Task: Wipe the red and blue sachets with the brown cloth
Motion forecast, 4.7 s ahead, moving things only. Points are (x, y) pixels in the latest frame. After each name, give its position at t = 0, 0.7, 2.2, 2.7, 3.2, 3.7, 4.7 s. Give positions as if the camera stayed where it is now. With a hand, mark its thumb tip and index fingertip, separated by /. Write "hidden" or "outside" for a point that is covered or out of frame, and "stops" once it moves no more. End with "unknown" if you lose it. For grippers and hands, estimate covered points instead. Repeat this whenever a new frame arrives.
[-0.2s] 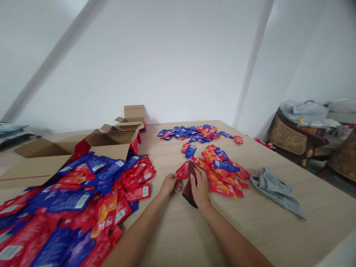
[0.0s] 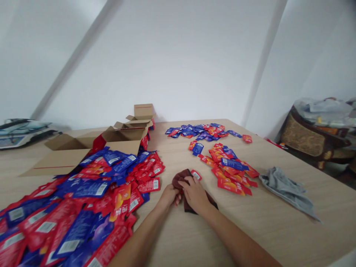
brown cloth: (186, 187) (200, 184) (199, 180) (200, 177) (184, 194) (197, 183) (198, 183)
red sachet: (190, 170) (190, 182) (114, 170) stops
blue sachet: (197, 149) (197, 149) (197, 149) (195, 154) (191, 167) (186, 184) (169, 168)
right hand: (186, 186)/(180, 180) (201, 174)/(199, 169) (201, 173)/(198, 167) (204, 169)/(202, 163) (183, 189)/(179, 182) (198, 175)/(196, 170) (198, 175)/(197, 171)

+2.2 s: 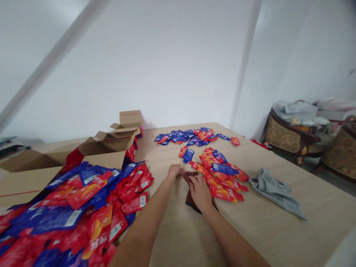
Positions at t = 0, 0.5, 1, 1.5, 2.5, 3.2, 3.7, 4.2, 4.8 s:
brown cloth: (191, 191) (192, 188) (175, 211) (190, 195) (190, 194) (194, 187) (195, 187) (178, 209) (196, 189)
blue sachet: (188, 156) (186, 163) (182, 178) (177, 199) (156, 184) (71, 193) stops
red sachet: (197, 167) (197, 167) (197, 167) (197, 167) (197, 167) (197, 167) (187, 177) (184, 183) (179, 191)
right hand: (193, 184)/(189, 177) (195, 179)/(193, 172) (174, 204)/(170, 197) (190, 186)/(188, 180) (190, 186)/(189, 181) (198, 179)/(196, 171) (200, 178)/(198, 172) (175, 198)/(172, 192) (199, 179)/(197, 175)

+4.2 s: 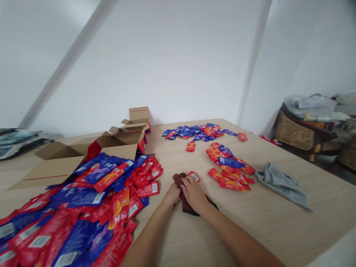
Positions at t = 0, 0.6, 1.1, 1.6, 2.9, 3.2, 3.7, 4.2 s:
brown cloth: (186, 194) (203, 178) (192, 187) (199, 184) (199, 179) (194, 185) (189, 195) (195, 190)
red sachet: (191, 173) (187, 180) (184, 185) hidden (114, 169) stops
red sachet: (191, 147) (191, 147) (191, 147) (191, 147) (191, 152) (186, 183) (181, 192) (184, 189)
right hand: (184, 185)/(181, 180) (205, 170)/(203, 166) (192, 179)/(189, 176) (200, 175)/(199, 171) (202, 169)/(200, 166) (193, 181)/(190, 173) (191, 188)/(186, 181) (189, 190)/(183, 187)

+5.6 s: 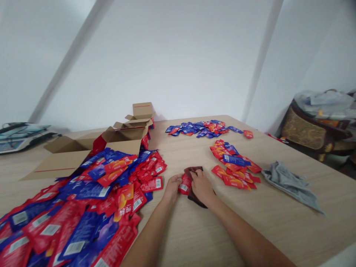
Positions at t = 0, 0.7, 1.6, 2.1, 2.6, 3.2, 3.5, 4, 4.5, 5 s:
brown cloth: (194, 186) (193, 187) (193, 198) (195, 201) (207, 179) (195, 184) (197, 185) (191, 191) (196, 185) (209, 178)
red sachet: (185, 184) (186, 188) (122, 167) hidden hidden hidden hidden hidden hidden hidden
red sachet: (219, 172) (219, 172) (219, 172) (223, 172) (180, 163) (185, 179) (188, 187) (200, 175) (189, 183) (189, 177)
left hand: (184, 180)/(186, 176) (186, 180)/(186, 176) (183, 155)/(184, 155) (213, 173)/(216, 172) (182, 171)/(182, 170) (190, 184)/(191, 183) (187, 193)/(191, 188) (189, 190)/(191, 187) (190, 192)/(191, 189) (182, 179)/(185, 179)
right hand: (191, 186)/(186, 176) (194, 184)/(186, 176) (187, 193)/(181, 190) (186, 191)/(182, 186) (210, 171)/(207, 164) (195, 180)/(189, 172) (194, 176)/(191, 173) (190, 181)/(190, 177) (195, 177)/(195, 174) (212, 165)/(211, 161)

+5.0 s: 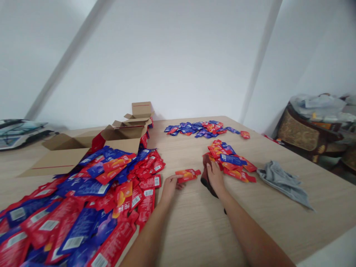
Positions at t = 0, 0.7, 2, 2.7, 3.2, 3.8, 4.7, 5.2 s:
brown cloth: (206, 176) (192, 189) (209, 182) (208, 191) (193, 191) (202, 185) (195, 184) (196, 186)
red sachet: (187, 175) (181, 179) (119, 153) stops
red sachet: (210, 158) (210, 158) (209, 157) (192, 170) (187, 182) (190, 180) (186, 179) (186, 176)
left hand: (180, 177)/(183, 177) (185, 179)/(182, 177) (192, 167)/(191, 164) (184, 173)/(180, 165) (184, 182)/(180, 173) (185, 182)/(182, 173) (180, 176)/(183, 181) (180, 174)/(181, 182)
right hand: (209, 164)/(208, 160) (192, 177)/(191, 173) (207, 169)/(212, 160) (201, 179)/(194, 170) (195, 177)/(190, 172) (206, 172)/(202, 168) (196, 177)/(190, 171) (197, 177)/(192, 173)

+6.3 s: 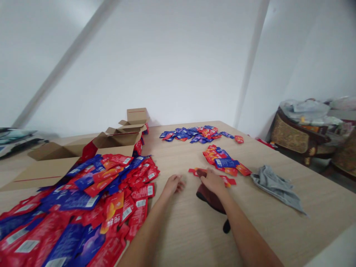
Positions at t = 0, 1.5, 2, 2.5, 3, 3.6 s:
brown cloth: (207, 194) (190, 192) (200, 185) (194, 190) (193, 191) (208, 193)
red sachet: (198, 172) (185, 185) (184, 181) (181, 184) (181, 183) (116, 161)
right hand: (203, 177)/(208, 169) (190, 186)/(183, 179) (203, 173)/(201, 166) (195, 180)/(190, 174) (194, 182)/(189, 176) (207, 174)/(215, 165)

